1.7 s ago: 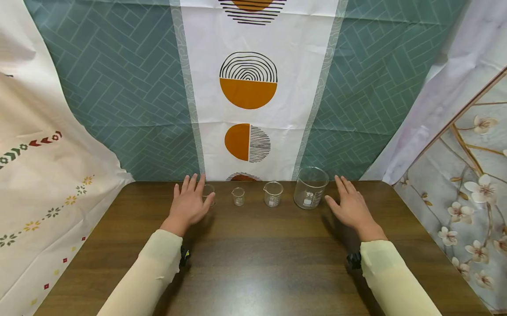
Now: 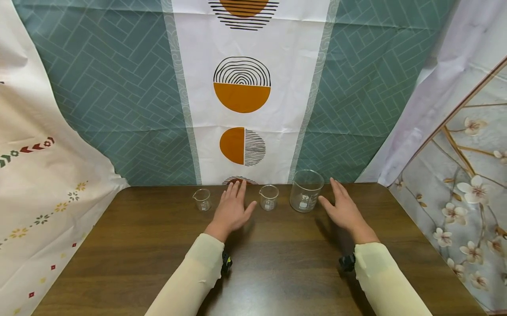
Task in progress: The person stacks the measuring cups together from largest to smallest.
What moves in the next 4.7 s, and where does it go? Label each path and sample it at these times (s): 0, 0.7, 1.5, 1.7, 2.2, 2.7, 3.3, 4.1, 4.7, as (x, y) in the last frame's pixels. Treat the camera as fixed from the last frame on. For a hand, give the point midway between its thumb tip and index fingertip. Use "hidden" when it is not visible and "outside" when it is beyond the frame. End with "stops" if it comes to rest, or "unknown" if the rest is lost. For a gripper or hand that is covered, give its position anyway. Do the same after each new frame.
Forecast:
left hand: (248, 191) (265, 189) (280, 185) (284, 183) (292, 182) (297, 179) (299, 180) (299, 184) (300, 185)

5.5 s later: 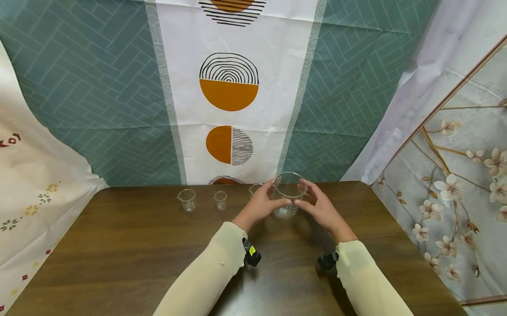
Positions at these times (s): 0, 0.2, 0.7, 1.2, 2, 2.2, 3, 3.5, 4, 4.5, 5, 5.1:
large glass beaker: (288, 195) (283, 197) (272, 204) (259, 210) (239, 222) (236, 227) (225, 240) (221, 244) stops
left hand: (283, 189) (279, 192) (267, 198) (252, 204) (231, 218) (228, 222) (217, 234) (213, 238) stops
right hand: (297, 190) (293, 193) (282, 199) (268, 205) (248, 218) (246, 222) (235, 235) (232, 238) stops

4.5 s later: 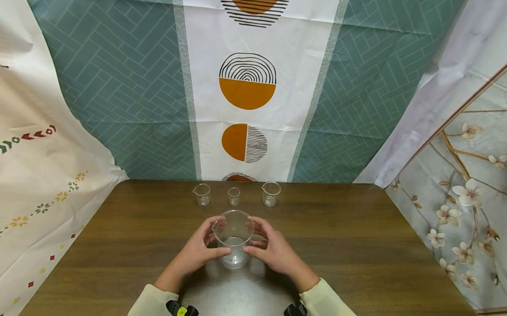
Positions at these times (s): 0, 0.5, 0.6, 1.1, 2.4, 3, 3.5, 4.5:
right hand: (243, 234) (243, 234) (243, 234) (243, 234) (241, 234) (245, 229) (252, 215) (261, 193)

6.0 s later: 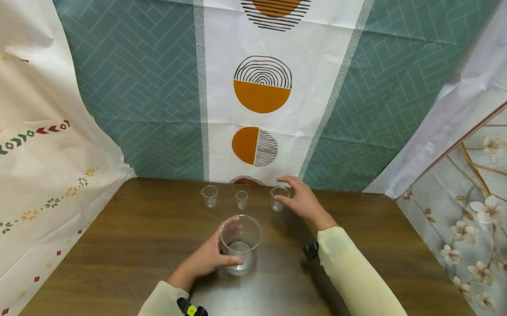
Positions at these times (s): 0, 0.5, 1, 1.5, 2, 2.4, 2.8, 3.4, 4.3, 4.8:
right hand: (274, 189) (273, 189) (271, 191) (270, 193) (270, 195) (270, 195) (272, 195) (273, 190) (264, 191) (261, 192)

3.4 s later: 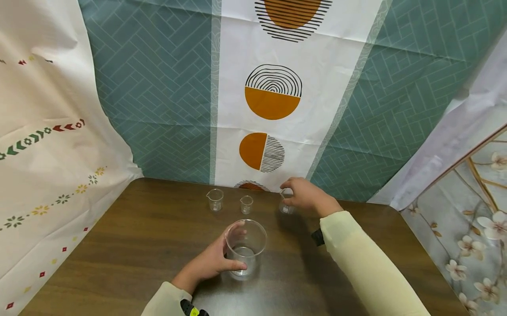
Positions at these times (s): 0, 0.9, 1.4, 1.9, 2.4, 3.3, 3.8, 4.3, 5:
medium glass beaker: (288, 201) (280, 202) (278, 202) (272, 203) (265, 210) (253, 220) (251, 227) (249, 232) (246, 239)
right hand: (279, 196) (271, 196) (268, 196) (263, 196) (254, 203) (244, 218) (241, 223) (238, 229) (236, 236)

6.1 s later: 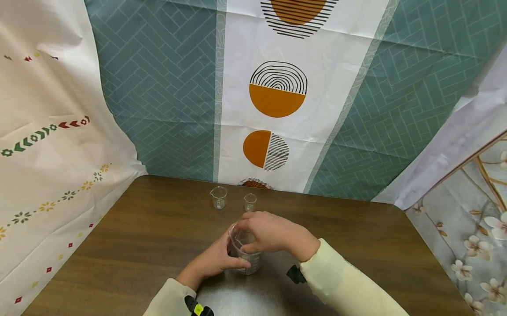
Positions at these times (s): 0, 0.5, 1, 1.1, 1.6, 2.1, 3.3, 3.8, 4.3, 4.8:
medium glass beaker: (246, 244) (247, 244) (246, 247) (246, 247) (246, 248) (246, 250) (246, 252) (246, 253) stops

